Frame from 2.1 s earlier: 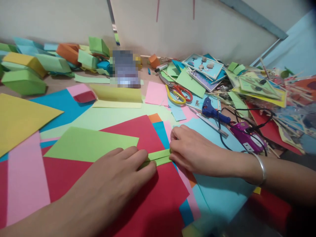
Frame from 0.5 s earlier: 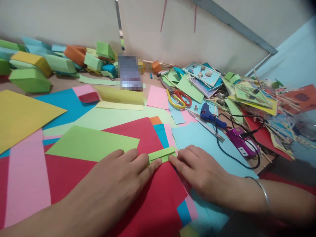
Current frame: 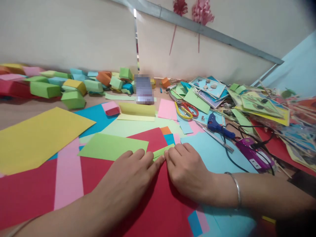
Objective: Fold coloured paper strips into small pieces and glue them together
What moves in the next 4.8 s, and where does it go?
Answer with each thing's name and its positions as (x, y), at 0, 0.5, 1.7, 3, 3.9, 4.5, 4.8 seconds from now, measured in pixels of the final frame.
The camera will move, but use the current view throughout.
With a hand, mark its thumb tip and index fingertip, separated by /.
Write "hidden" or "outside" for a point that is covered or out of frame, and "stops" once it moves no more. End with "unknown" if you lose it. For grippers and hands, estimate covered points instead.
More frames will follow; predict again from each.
narrow folded green paper strip: (159, 153) (160, 153) (149, 159) (155, 159) (155, 161) (154, 150) (153, 131)
left hand: (145, 165)/(158, 161) (141, 177)/(156, 166) (131, 188)/(136, 187) (138, 161)/(140, 172) (140, 160)/(142, 169) (136, 153)/(144, 153) (134, 129)/(127, 141)
right hand: (169, 159)/(169, 167) (166, 163)/(167, 170) (166, 165)/(171, 175) (167, 156)/(162, 157) (162, 156)/(161, 158) (169, 147)/(168, 154) (174, 136)/(171, 136)

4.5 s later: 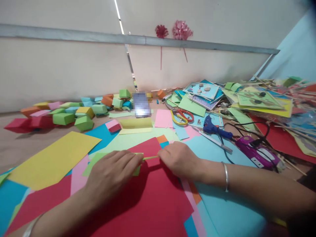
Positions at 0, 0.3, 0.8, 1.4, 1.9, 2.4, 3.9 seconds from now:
narrow folded green paper strip: (150, 158) (149, 141) (129, 154) (121, 156) (126, 153) (131, 152) (144, 140)
left hand: (132, 163)/(141, 162) (129, 141)/(125, 153) (141, 159)/(141, 173) (150, 161)/(147, 176) (150, 160)/(146, 174) (155, 174)/(149, 169) (151, 170)/(147, 176)
right hand: (164, 154)/(164, 161) (170, 142)/(167, 143) (154, 164)/(156, 176) (151, 168)/(161, 180) (151, 169)/(145, 176) (151, 175)/(150, 180) (152, 168)/(146, 169)

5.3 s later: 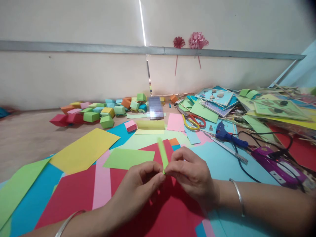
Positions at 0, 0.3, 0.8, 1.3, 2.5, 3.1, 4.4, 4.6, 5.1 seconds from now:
narrow folded green paper strip: (163, 155) (164, 151) (159, 149) (140, 191) (161, 152) (162, 173) (165, 210) (157, 207) (160, 167)
left hand: (171, 174)/(164, 184) (170, 171)/(163, 184) (169, 169)/(163, 179) (168, 175)/(164, 179) (170, 173)/(163, 178) (171, 172)/(162, 176) (165, 172)/(154, 173) (164, 167)/(154, 170) (166, 170)/(155, 169)
right hand: (171, 169)/(165, 176) (172, 170)/(165, 178) (167, 168)/(162, 171) (168, 171)/(160, 172) (166, 172)/(164, 171) (169, 176)/(171, 172) (170, 176)/(161, 184) (166, 172)/(164, 178) (170, 168)/(168, 171)

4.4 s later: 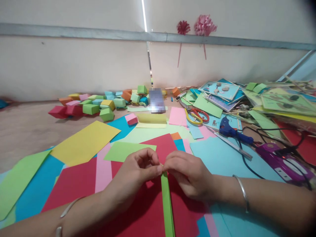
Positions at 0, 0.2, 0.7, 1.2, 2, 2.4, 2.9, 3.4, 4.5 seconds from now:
narrow folded green paper strip: (167, 204) (159, 201) (161, 161) (162, 156) (164, 157) (169, 192) (168, 192) (169, 196) (163, 169)
left hand: (167, 167)/(155, 167) (166, 161)/(155, 164) (168, 164)/(156, 163) (170, 168)/(163, 162) (172, 170)/(165, 170) (172, 168)/(166, 172) (172, 171)/(164, 171) (173, 168)/(164, 165) (167, 161)/(154, 162)
right hand: (172, 170)/(163, 178) (169, 167)/(166, 173) (172, 162)/(170, 166) (170, 163)/(170, 162) (173, 171)/(171, 168) (175, 171)/(173, 168) (173, 169)/(170, 170) (173, 171)/(168, 174) (172, 165)/(168, 171)

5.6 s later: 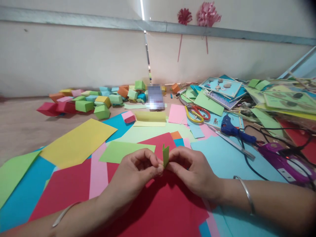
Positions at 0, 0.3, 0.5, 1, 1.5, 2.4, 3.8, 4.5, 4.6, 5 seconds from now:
narrow folded green paper strip: (165, 156) (166, 160) (161, 158) (167, 161) (162, 177) (166, 185) (165, 160) (168, 175) stops
left hand: (168, 166)/(155, 168) (171, 171)/(162, 166) (168, 165)/(160, 165) (170, 169)/(165, 170) (174, 167)/(162, 173) (170, 171)/(161, 167) (168, 167)/(163, 167) (172, 171)/(164, 173) (171, 171)/(162, 173) (170, 167)/(164, 167)
right hand: (168, 164)/(166, 166) (171, 164)/(166, 168) (168, 165)/(164, 164) (171, 165)/(169, 174) (168, 171)/(169, 171) (170, 169)/(168, 172) (170, 163)/(166, 166) (168, 173)/(170, 171) (168, 172)/(169, 171) (174, 164)/(167, 171)

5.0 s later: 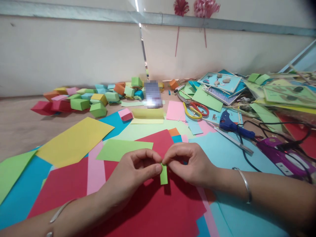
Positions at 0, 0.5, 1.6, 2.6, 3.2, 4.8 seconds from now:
narrow folded green paper strip: (164, 174) (166, 179) (162, 165) (161, 162) (163, 171) (174, 230)
left hand: (167, 164)/(161, 164) (170, 169)/(160, 170) (167, 167)/(160, 169) (163, 165)/(156, 162) (165, 173)/(162, 180) (170, 217)/(163, 221)
right hand: (171, 160)/(164, 168) (170, 166)/(169, 174) (164, 167)/(167, 170) (164, 165)/(165, 163) (168, 172)/(173, 180) (167, 230)/(197, 220)

